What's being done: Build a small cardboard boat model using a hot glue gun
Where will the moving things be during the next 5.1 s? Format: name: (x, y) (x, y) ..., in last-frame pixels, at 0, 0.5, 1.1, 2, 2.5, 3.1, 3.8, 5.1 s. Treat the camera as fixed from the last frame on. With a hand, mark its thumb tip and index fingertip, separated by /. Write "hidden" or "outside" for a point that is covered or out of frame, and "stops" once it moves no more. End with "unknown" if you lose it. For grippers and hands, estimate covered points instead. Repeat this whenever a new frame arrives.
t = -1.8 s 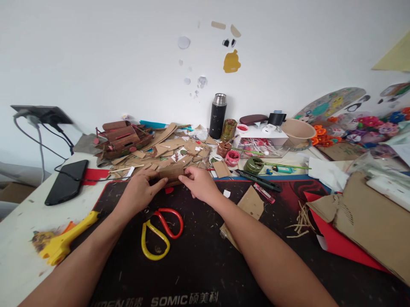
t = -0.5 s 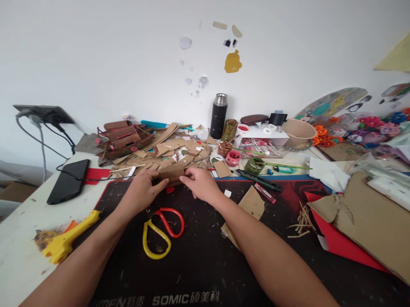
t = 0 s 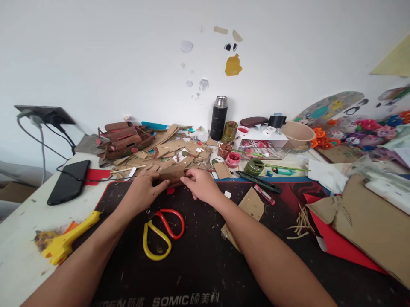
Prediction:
unpainted cardboard boat with canopy: (171, 177) (172, 177) (172, 176) (171, 177) (172, 177) (175, 194) (186, 192) (169, 191)
left hand: (171, 179)/(170, 182) (168, 170)/(166, 182) (167, 171)/(167, 180) (156, 164)/(158, 174) (160, 175)/(162, 177) (170, 177)/(177, 180) (178, 181)/(182, 173) (171, 172)/(176, 169)
right hand: (181, 178)/(182, 182) (181, 178)/(183, 182) (181, 179)/(183, 182) (182, 179)/(185, 182) (182, 178)/(186, 180) (184, 170)/(188, 177) (186, 167)/(190, 174) (179, 170)/(182, 175)

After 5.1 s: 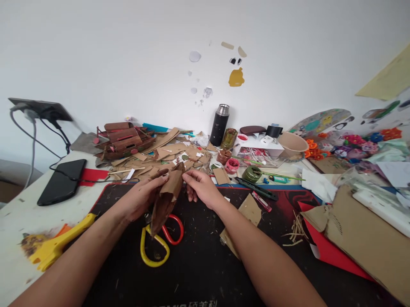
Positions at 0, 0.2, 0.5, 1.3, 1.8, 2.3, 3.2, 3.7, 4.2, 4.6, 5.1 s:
unpainted cardboard boat with canopy: (168, 194) (173, 184) (183, 172) (179, 174) (174, 178) stops
small red and white paper cutout: (170, 195) (170, 195) (170, 195) (170, 195) (170, 195) (170, 195) (170, 195) (170, 195) (171, 189) (172, 184) (170, 189)
left hand: (172, 176)/(176, 173) (164, 166)/(175, 173) (148, 157)/(168, 157) (161, 171)/(153, 167) (169, 183)/(165, 178) (166, 183)/(162, 181) (159, 173)/(152, 176) (169, 194)/(166, 193) (177, 192)/(170, 194) (173, 185)/(168, 185) (169, 192)/(170, 189)
right hand: (180, 174)/(182, 179) (183, 171)/(185, 179) (192, 161)/(193, 172) (188, 168)/(189, 176) (185, 173)/(185, 181) (184, 180)/(182, 182) (183, 178)/(183, 180) (186, 174)/(185, 178) (180, 180)/(179, 184) (176, 182)/(176, 187) (174, 191)/(176, 195)

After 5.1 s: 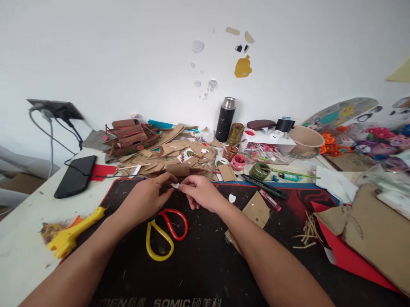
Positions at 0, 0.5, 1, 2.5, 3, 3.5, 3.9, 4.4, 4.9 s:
yellow hot glue gun: (63, 238) (63, 238) (96, 217) (79, 200) (62, 193) (38, 181) (140, 153) (147, 163) (143, 163)
small red and white paper cutout: (176, 185) (175, 192) (175, 195) (176, 198) (177, 197) (177, 197) (175, 196) stops
left hand: (174, 188)/(175, 186) (111, 208)/(107, 198) (95, 221)/(104, 212) (77, 211)/(76, 212) unknown
right hand: (179, 187)/(181, 191) (181, 194)/(181, 199) (181, 196)/(180, 201) (176, 200)/(175, 200) (177, 200)/(176, 198) (176, 199)/(174, 195) (177, 195)/(173, 192) (174, 200)/(177, 193) (172, 195)/(174, 191)

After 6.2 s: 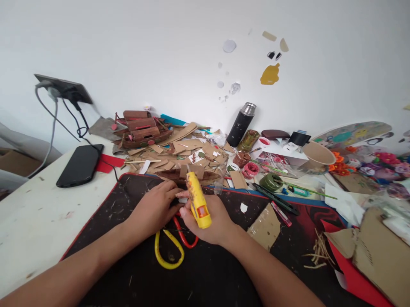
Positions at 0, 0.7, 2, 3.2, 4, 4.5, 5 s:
yellow hot glue gun: (198, 200) (196, 194) (194, 193) (198, 201) (193, 213) (194, 208) (201, 201)
small red and white paper cutout: (183, 200) (168, 176) (172, 195) (168, 191) hidden hidden (175, 194)
left hand: (177, 203)/(185, 199) (173, 177)/(167, 177) (171, 190)/(170, 194) (172, 193)/(177, 182) (182, 215)/(196, 203) (170, 200)/(181, 187) (170, 195)/(172, 195)
right hand: (179, 210)/(179, 212) (179, 206)/(174, 198) (179, 204)/(182, 208) (182, 213)/(189, 225) (179, 226)/(183, 227) (181, 216)/(188, 217) (190, 207)/(194, 217)

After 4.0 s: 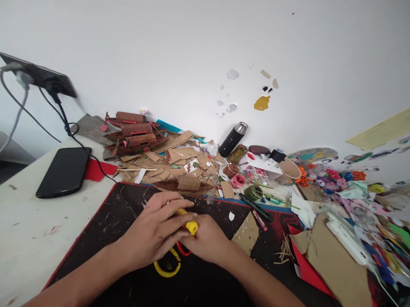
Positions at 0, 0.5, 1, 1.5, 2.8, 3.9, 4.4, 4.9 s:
yellow hot glue gun: (188, 223) (189, 218) (196, 210) (190, 212) (191, 212) (190, 215) (194, 214) (195, 213)
left hand: (183, 227)/(196, 216) (172, 213)/(184, 201) (165, 204)/(167, 204) stops
right hand: (176, 235)/(179, 235) (178, 226)/(183, 226) (187, 217)/(188, 225) (184, 218)/(187, 229) (184, 219)/(187, 232) (184, 222)/(185, 231) (187, 222)/(187, 232) (188, 220)/(189, 233)

